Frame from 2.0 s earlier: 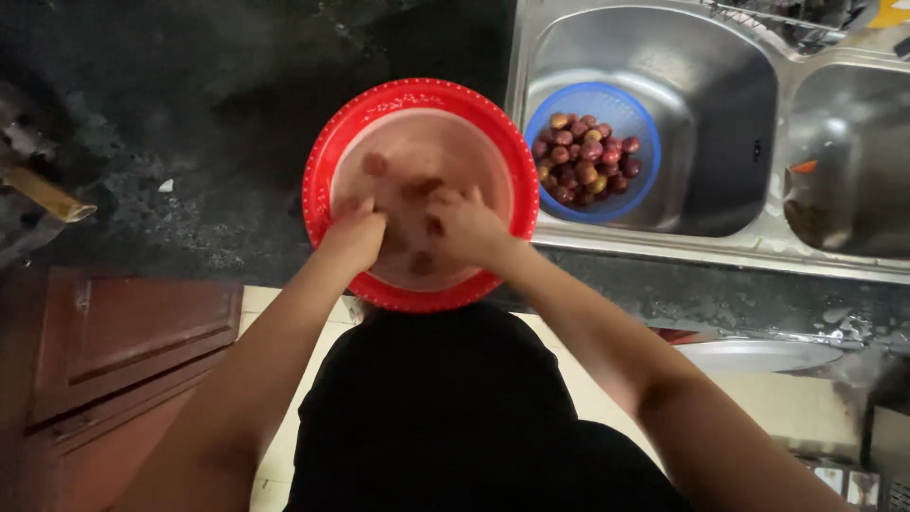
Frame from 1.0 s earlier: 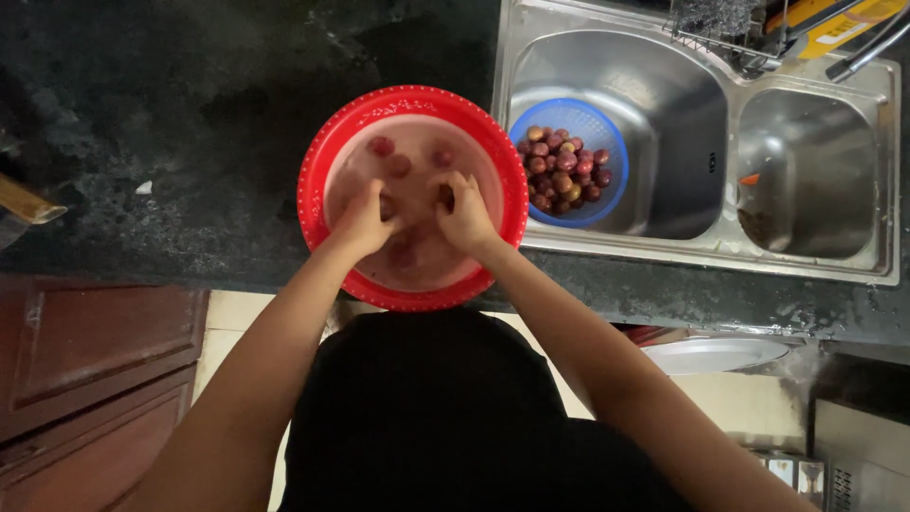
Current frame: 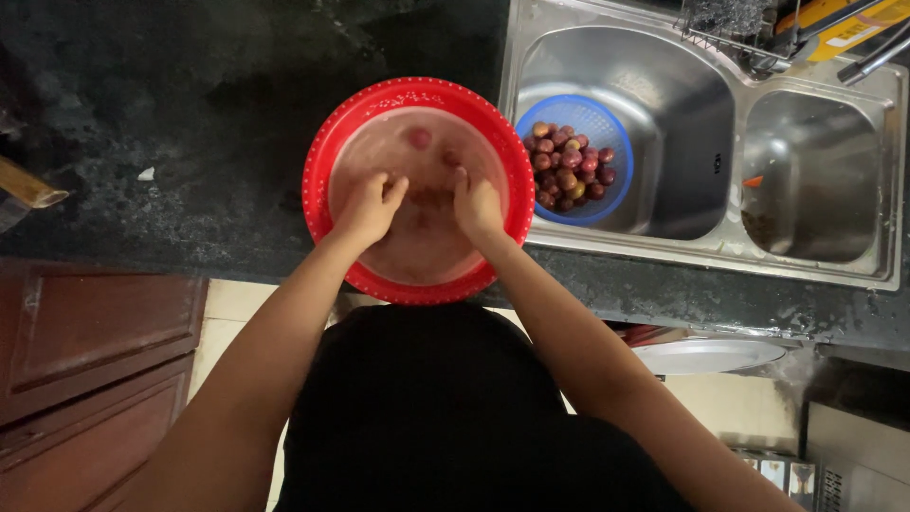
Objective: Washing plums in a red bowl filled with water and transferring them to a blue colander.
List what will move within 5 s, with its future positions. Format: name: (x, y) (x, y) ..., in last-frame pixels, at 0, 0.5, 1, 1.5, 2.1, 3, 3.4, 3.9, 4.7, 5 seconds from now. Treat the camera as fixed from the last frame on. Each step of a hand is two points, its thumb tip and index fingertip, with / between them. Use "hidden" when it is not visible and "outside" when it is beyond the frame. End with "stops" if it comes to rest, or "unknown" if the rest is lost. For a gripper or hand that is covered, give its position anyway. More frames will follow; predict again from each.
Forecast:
handful of red plums: hidden hidden hidden hidden hidden (445, 168) (584, 175) hidden hidden hidden
left hand: (402, 182)/(395, 185) (396, 186)/(383, 173) (391, 179)/(379, 164) (395, 172)/(390, 181) (392, 170)/(386, 181) (402, 156)/(413, 164) (371, 197)/(371, 175) (376, 231)/(375, 209) (379, 219)/(372, 191) (389, 202)/(377, 188)
right hand: (456, 173)/(458, 176) (453, 183)/(457, 168) (453, 185)/(453, 165) (451, 171)/(453, 184) (444, 184)/(449, 171) (433, 184)/(432, 145) (594, 153)/(590, 147) (599, 122)/(592, 118) (442, 194)/(451, 204) (446, 199)/(437, 175)

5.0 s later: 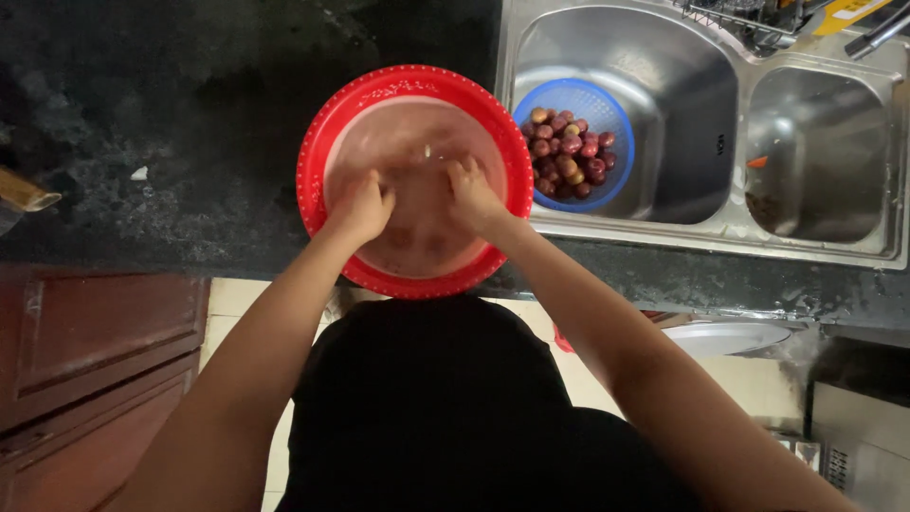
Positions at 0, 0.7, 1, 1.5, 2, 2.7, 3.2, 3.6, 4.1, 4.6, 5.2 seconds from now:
handful of red plums: hidden hidden hidden (446, 186) (484, 184) (564, 156) hidden hidden hidden hidden hidden
left hand: (393, 193)/(380, 179) (392, 177)/(386, 183) (389, 178)/(380, 171) (384, 147)/(390, 183) (399, 146)/(414, 140) (399, 240)/(394, 210) (402, 231)/(394, 207) (406, 194)/(398, 187) (401, 199)/(397, 181) (404, 177)/(396, 196) (401, 170)/(402, 198)
right hand: (451, 188)/(442, 164) (446, 181)/(457, 150) (441, 176)/(438, 154) (430, 177)/(439, 168) (473, 182)/(464, 166) (584, 128)/(578, 130) (460, 186)/(452, 163) (452, 197)/(458, 203) (441, 204)/(443, 197) (441, 202)/(439, 187) (435, 198)/(434, 189)

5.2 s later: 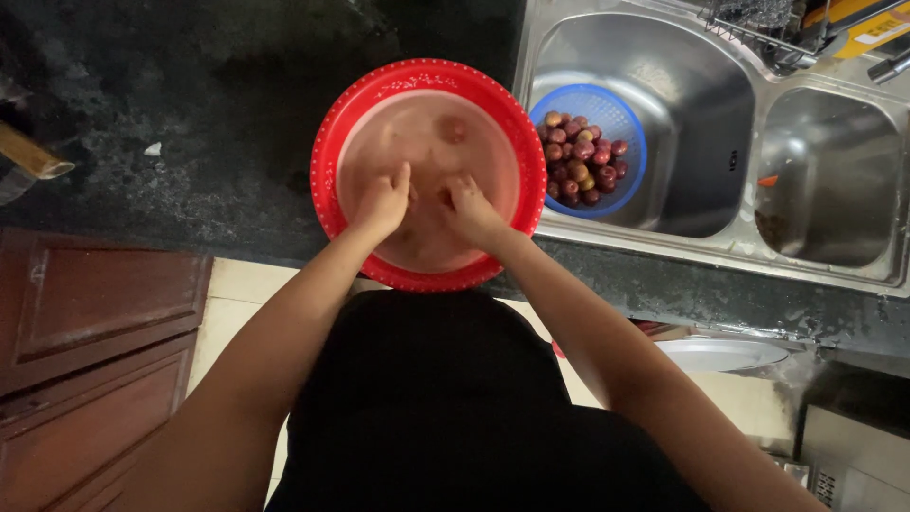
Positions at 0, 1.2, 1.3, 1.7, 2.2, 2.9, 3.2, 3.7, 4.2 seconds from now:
blue plastic colander: (584, 149) (584, 149) (584, 149) (584, 149) (584, 149) (584, 149) (584, 149) (584, 149) (537, 140)
handful of red plums: (446, 198) (569, 155) (571, 156) hidden hidden hidden hidden hidden hidden
handful of red plums: hidden hidden hidden hidden hidden (443, 201) (420, 193) (545, 136) hidden
left hand: (410, 169)/(410, 197) (418, 216)/(409, 199) (417, 243)/(413, 222) (389, 237)/(400, 215) (400, 192)/(389, 217) (406, 193)/(398, 216) (427, 200)/(413, 181) (431, 145)/(429, 131) (313, 197)/(299, 180)
right hand: (442, 199)/(441, 189) (585, 126)/(573, 129) (576, 142)/(571, 136) (558, 113)/(567, 95) (457, 201)/(457, 176) (432, 205)/(433, 196) (433, 197)/(434, 191) (523, 132)/(537, 121) (567, 163)/(590, 160)

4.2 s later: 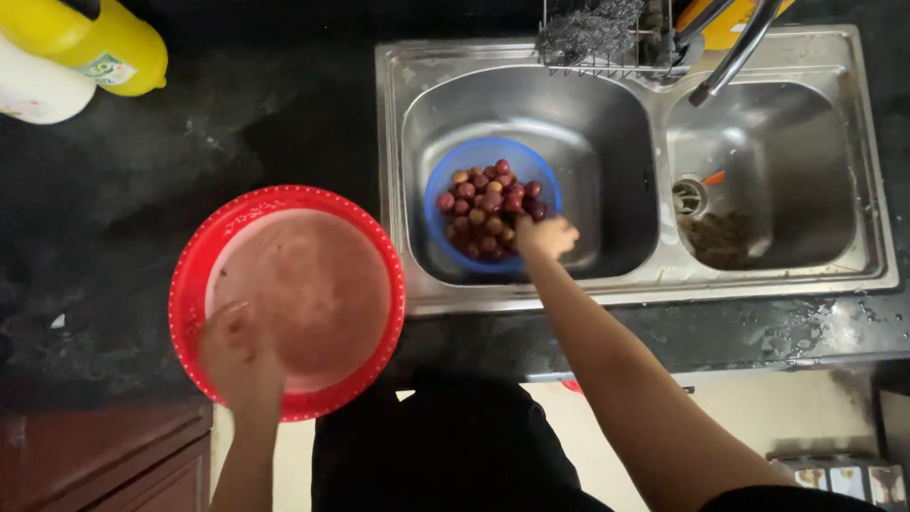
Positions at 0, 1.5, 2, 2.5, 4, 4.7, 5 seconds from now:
red plastic bowl: (287, 302) (422, 155) (454, 107) (450, 108) (486, 232) (563, 183) (567, 189)
blue plastic colander: (492, 205) (663, 250) (621, 260) (606, 274) (213, 313) stops
left hand: (259, 321)/(242, 307) (381, 204)/(360, 156) (408, 180)/(395, 103) (395, 166)/(367, 109) (428, 266)/(433, 246) (503, 239)/(501, 225) (517, 246)/(509, 225)
right hand: (528, 220)/(550, 213) (683, 326)/(686, 296) (652, 328)/(649, 301) (646, 329)/(643, 301) (658, 110)/(653, 111) (685, 72)/(684, 60) (643, 90)/(634, 89)

